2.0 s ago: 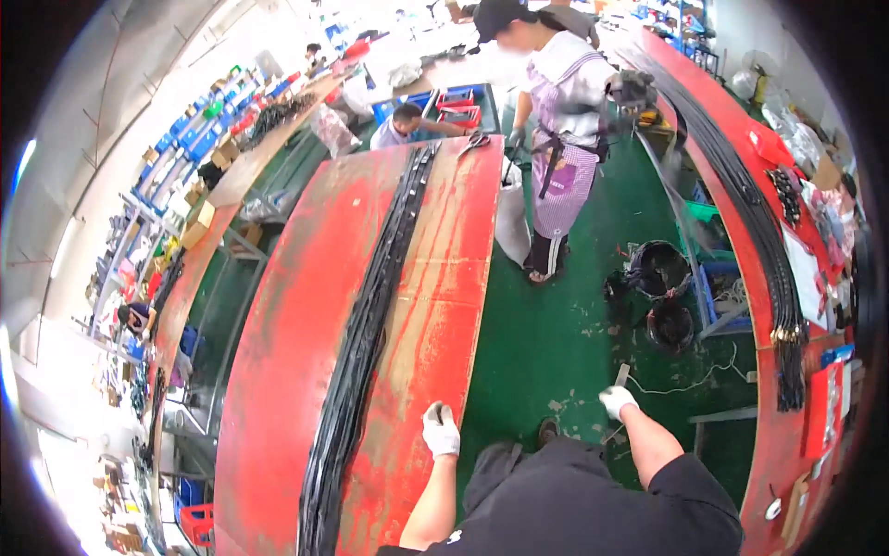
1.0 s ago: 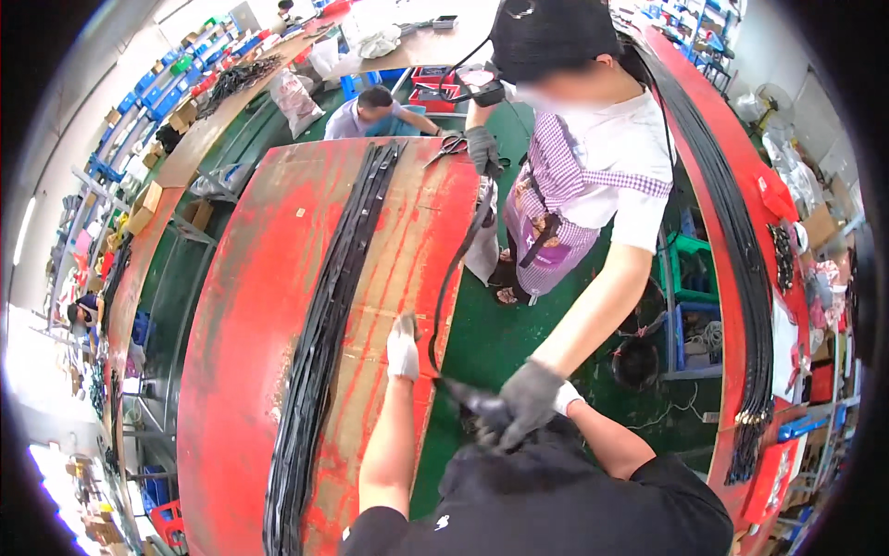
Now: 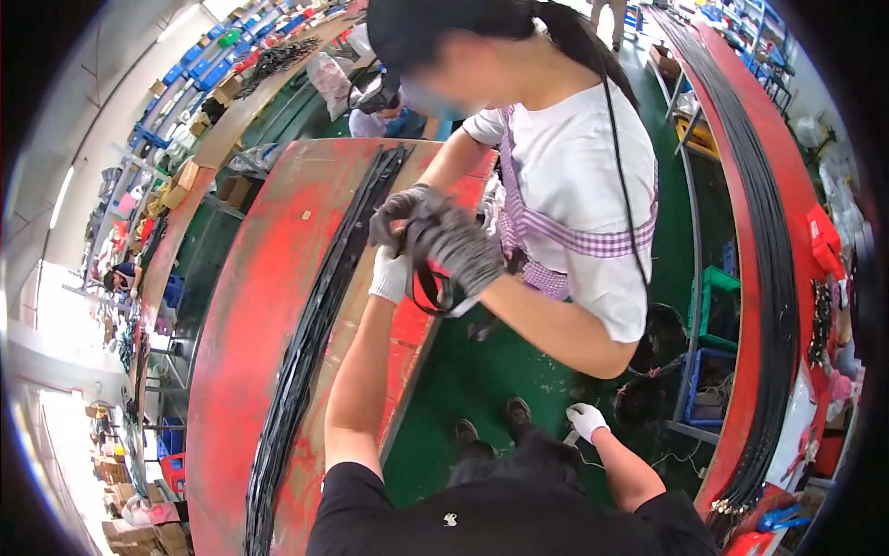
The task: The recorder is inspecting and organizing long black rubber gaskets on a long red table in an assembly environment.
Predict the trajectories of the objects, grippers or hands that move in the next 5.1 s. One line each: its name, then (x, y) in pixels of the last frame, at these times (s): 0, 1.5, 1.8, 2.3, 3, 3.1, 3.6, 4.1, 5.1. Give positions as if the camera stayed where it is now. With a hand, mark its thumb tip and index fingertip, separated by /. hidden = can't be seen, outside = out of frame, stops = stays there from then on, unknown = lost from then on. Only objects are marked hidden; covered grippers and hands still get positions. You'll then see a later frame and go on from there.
long black rubber gasket strip: (424, 289) (445, 361) (427, 366) (368, 308) (430, 249) (423, 250) (408, 329) (304, 494) outside
left hand: (418, 237)/(419, 228) (391, 438)/(389, 429) (338, 468)/(341, 464) (327, 300)/(326, 293) (427, 252)/(440, 265) (420, 261)/(434, 272) (404, 373)/(418, 375) (316, 548)/(328, 547) outside
right hand: (568, 410)/(568, 410) (484, 223)/(474, 227) (452, 195)/(455, 186) (360, 254)/(355, 265) (438, 283)/(425, 289) (436, 268)/(419, 268) (393, 273)/(377, 287) (268, 373)/(259, 381) outside

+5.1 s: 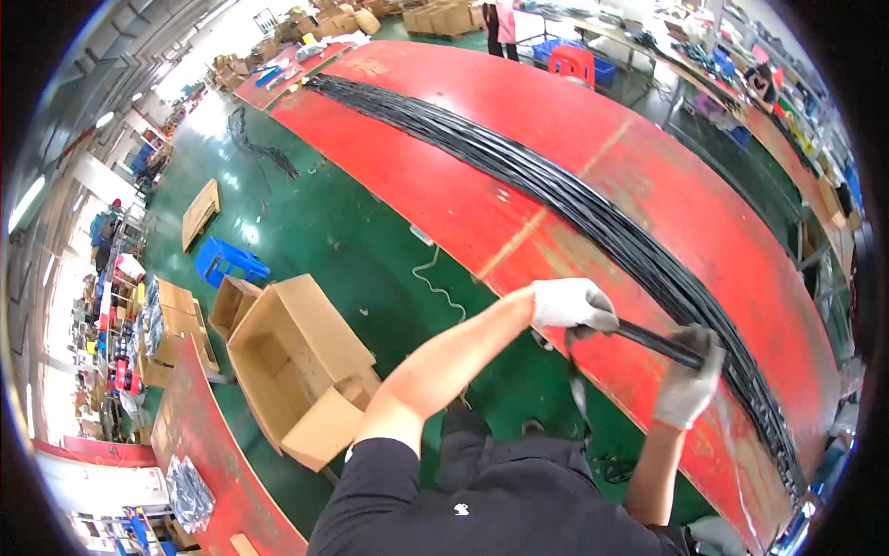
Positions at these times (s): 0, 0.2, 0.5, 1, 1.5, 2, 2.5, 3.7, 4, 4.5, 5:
long black rubber gasket strip: (653, 342) (570, 275) (489, 197) (368, 128) (290, 99) (277, 90) (293, 95) (285, 95) (278, 90) (281, 103) (282, 111)
left hand: (610, 327)/(598, 338) (512, 282)/(505, 294) (383, 185)/(384, 200) (310, 139)/(310, 148) (270, 109)/(271, 114) (255, 94)/(256, 99) (254, 91)/(254, 95) (263, 89)/(263, 92) (269, 94)/(269, 97) (271, 104)/(272, 108) (280, 110)/(282, 112)
right hand: (725, 349)/(712, 336) (686, 258)/(663, 244) (686, 195)/(671, 182) (503, 92)/(489, 90) (326, 74)/(323, 72) (316, 69)/(313, 67) (385, 65)/(385, 62) (341, 83)/(346, 86) (269, 92)/(278, 95) (282, 104)/(283, 109) (283, 110)/(283, 114)

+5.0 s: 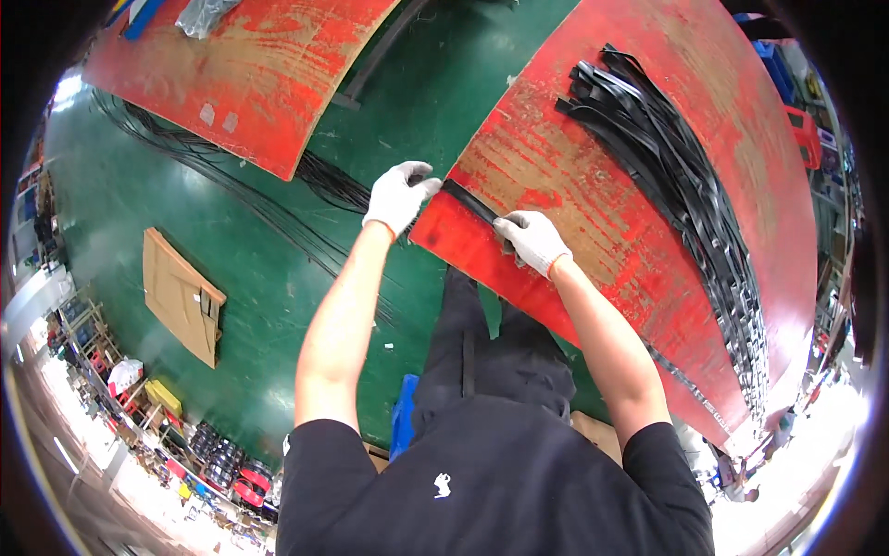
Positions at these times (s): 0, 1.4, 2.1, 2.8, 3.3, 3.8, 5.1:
long black rubber gasket strip: (479, 208) (641, 345) (625, 330) (651, 346) (670, 356) stops
left hand: (440, 184)/(430, 171) (426, 181)/(420, 176) (428, 160)/(420, 158) (431, 159)/(422, 163) (423, 150)/(406, 162) (423, 152)/(407, 159) (422, 167)/(413, 166)
right hand: (501, 224)/(500, 236) (540, 256)/(550, 246) (544, 418)/(540, 417) (573, 384)/(571, 379) (546, 387)/(542, 384) (560, 384)/(557, 378) (576, 392)/(572, 387)

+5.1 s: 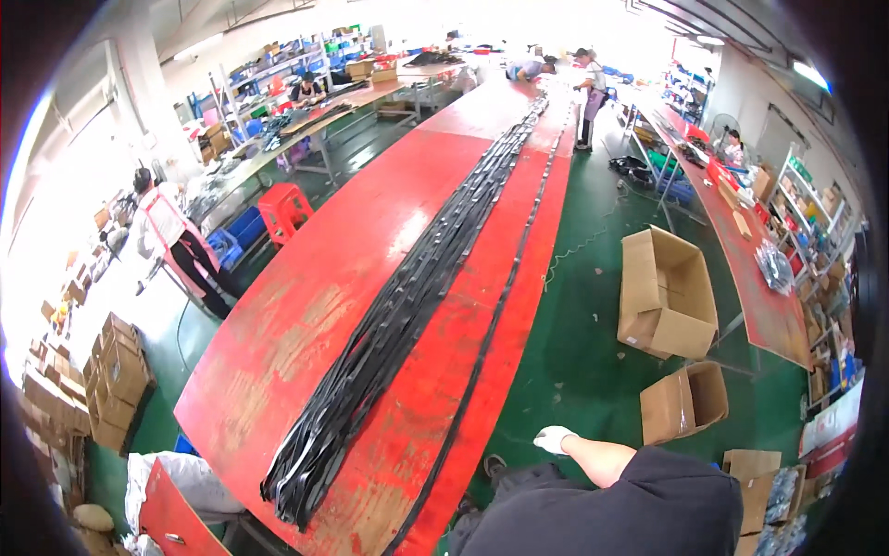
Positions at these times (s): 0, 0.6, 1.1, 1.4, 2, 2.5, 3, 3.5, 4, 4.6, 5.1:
long black rubber gasket strip: (493, 327) (484, 346) (475, 360) (395, 348) (383, 351) (341, 404) hidden hidden hidden hidden hidden
left hand: outside outside outside outside (246, 521)/(247, 519) (255, 520)/(251, 520) (449, 400)/(444, 394) (500, 289)/(495, 284) (575, 189)/(573, 185) (580, 155)/(578, 154) (580, 125)/(578, 125)
right hand: (535, 441)/(538, 440) (513, 453)/(516, 450) (514, 451)/(519, 449) (506, 444)/(510, 440) (519, 441)/(523, 435) (565, 425)/(565, 425) (587, 405)/(589, 406) (618, 327)/(617, 333) (643, 282)/(641, 287) (636, 204)/(637, 209) (610, 144)/(610, 148)

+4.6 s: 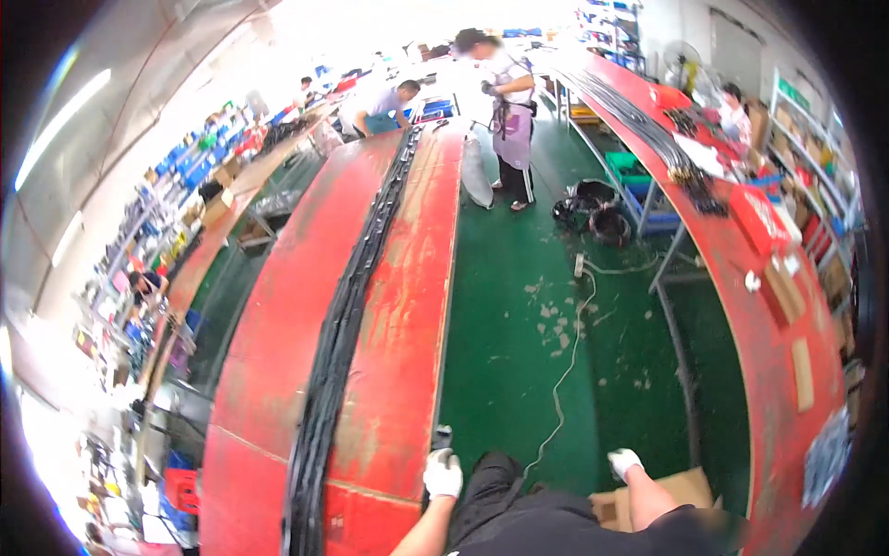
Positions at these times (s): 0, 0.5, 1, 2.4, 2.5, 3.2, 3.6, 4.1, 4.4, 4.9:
long black rubber gasket strip: hidden hidden (480, 98) (500, 102) (501, 105) (460, 122) (454, 108) (453, 132) (452, 127) (426, 115)
left hand: (454, 458)/(449, 453) (459, 278)/(456, 275) (429, 263)/(427, 267) (488, 228)/(487, 232) (488, 225)/(487, 230) (458, 113)/(455, 124) (454, 114)/(457, 121) (455, 138)/(457, 144) (456, 143)/(460, 149) (432, 129)/(424, 123)
right hand: (606, 456)/(608, 461) (540, 296)/(543, 298) (503, 215)/(503, 221) (465, 94)/(470, 88) (465, 93)/(471, 88) (469, 140)/(467, 142) (458, 115)/(454, 119) (450, 120)/(447, 123) (442, 115)/(439, 118) (413, 106)/(411, 109)

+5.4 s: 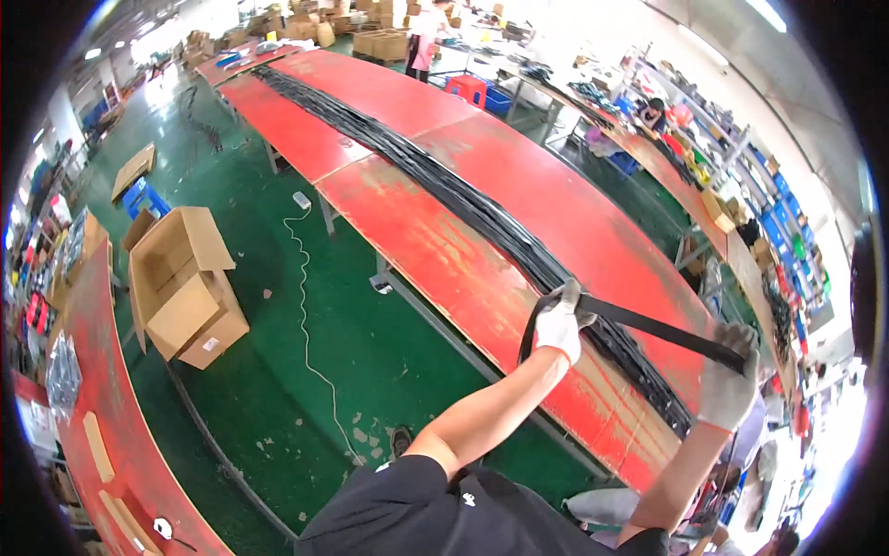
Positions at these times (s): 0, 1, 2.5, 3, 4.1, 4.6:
long black rubber gasket strip: (653, 328) (474, 226) (319, 112) (300, 53) (289, 118) (278, 95)
left hand: (572, 282)/(578, 292) (345, 158)/(347, 166) (307, 123)/(308, 128) (239, 58)/(240, 63) (286, 99)/(283, 105) (278, 101)/(278, 102)
right hand: (755, 352)/(750, 336) (733, 329)/(731, 329) (320, 91)/(322, 100) (370, 41)/(378, 58) (296, 109)/(310, 114) (275, 89)/(275, 94)

